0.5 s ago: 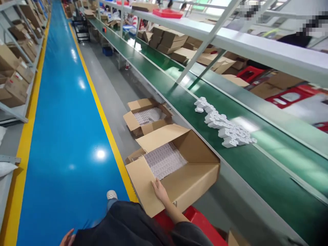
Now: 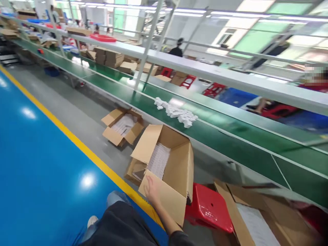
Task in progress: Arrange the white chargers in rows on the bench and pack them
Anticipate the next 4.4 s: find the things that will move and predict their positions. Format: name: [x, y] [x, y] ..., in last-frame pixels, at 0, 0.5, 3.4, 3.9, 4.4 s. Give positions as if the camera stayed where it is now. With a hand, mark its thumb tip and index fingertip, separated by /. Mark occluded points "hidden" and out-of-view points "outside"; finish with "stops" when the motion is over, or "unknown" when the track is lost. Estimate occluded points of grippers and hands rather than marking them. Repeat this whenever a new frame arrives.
large open cardboard box: [165, 167] [167, 160] stops
white foam sheet: [129, 122] [129, 122] [118, 137] [116, 136] [122, 127]
right hand: [146, 184]/[146, 176] [119, 152]/[119, 149] [119, 136]/[120, 138] [111, 133]/[116, 136] [133, 115]/[137, 119]

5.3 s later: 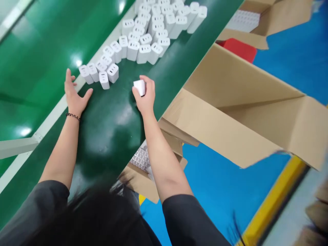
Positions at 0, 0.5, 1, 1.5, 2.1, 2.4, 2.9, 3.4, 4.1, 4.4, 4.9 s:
white charger shell: [139, 87] [134, 92] [132, 94] stops
pair of white charger shells: [89, 73] [92, 77] [103, 109] [128, 113] stops
stack of four white charger shells: [107, 71] [107, 71] [107, 71] [107, 71] [106, 76] [101, 80] [95, 93] [97, 91] [94, 96] [92, 109] [97, 111]
left hand: [94, 91]/[68, 73] [99, 80]/[91, 67] [91, 103]/[101, 101] [112, 102]/[111, 99] [112, 87]/[101, 71] [105, 91]/[98, 72] [103, 101]/[89, 84] [96, 102]/[93, 90] [97, 109]/[76, 87] [96, 122]/[84, 98] [102, 115]/[100, 104]
right hand: [135, 90]/[139, 80] [129, 94]/[134, 90] [114, 110]/[110, 100] [130, 113]/[128, 113] [115, 80]/[100, 68] [112, 86]/[100, 76] [114, 74]/[101, 61] [113, 88]/[95, 78] [110, 97]/[89, 90] [107, 113]/[86, 102] [106, 128]/[103, 103]

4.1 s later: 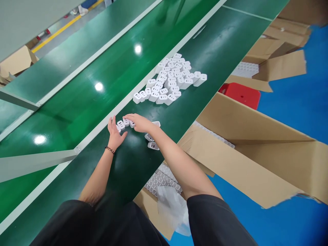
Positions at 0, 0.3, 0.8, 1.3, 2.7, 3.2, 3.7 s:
stack of four white charger shells: [126, 124] [123, 132] [127, 134] [125, 165] [158, 167] hidden hidden
left hand: [125, 132]/[114, 117] [124, 143]/[119, 124] [130, 138]/[128, 129] [122, 151]/[131, 158] [140, 170]/[144, 165] [142, 167]/[145, 163] [140, 167]/[146, 163]
right hand: [138, 125]/[122, 118] [134, 137]/[120, 127] [132, 148]/[132, 129] [130, 177]/[131, 160] [156, 165]/[161, 167] [169, 137]/[173, 126] [154, 134]/[151, 131]

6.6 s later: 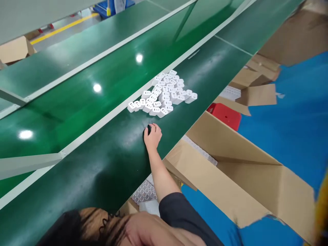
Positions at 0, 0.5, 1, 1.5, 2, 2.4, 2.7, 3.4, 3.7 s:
row of three white charger shells: [136, 105] [136, 105] [136, 105] [137, 116] [126, 144] stops
bunch of four white charger shells: [151, 108] [151, 108] [151, 108] [151, 108] [151, 108] [151, 105] [131, 116] [90, 191] [90, 217]

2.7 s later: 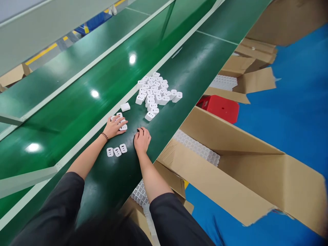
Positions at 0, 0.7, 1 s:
bunch of four white charger shells: [120, 122] [85, 201] [83, 226]
left hand: [125, 130]/[127, 122] [69, 192]/[82, 186] [67, 213]/[82, 204]
right hand: [139, 133]/[137, 129] [124, 167]/[124, 158] outside/[82, 245]

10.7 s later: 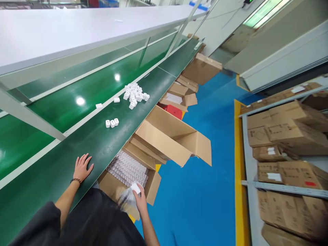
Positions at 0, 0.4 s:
white foam sheet: [128, 198] [141, 133]
white charger shell: [136, 189] [135, 125]
left hand: [92, 165]/[91, 158] [97, 118]/[95, 114]
right hand: [134, 189]/[135, 183] [133, 127]/[136, 124]

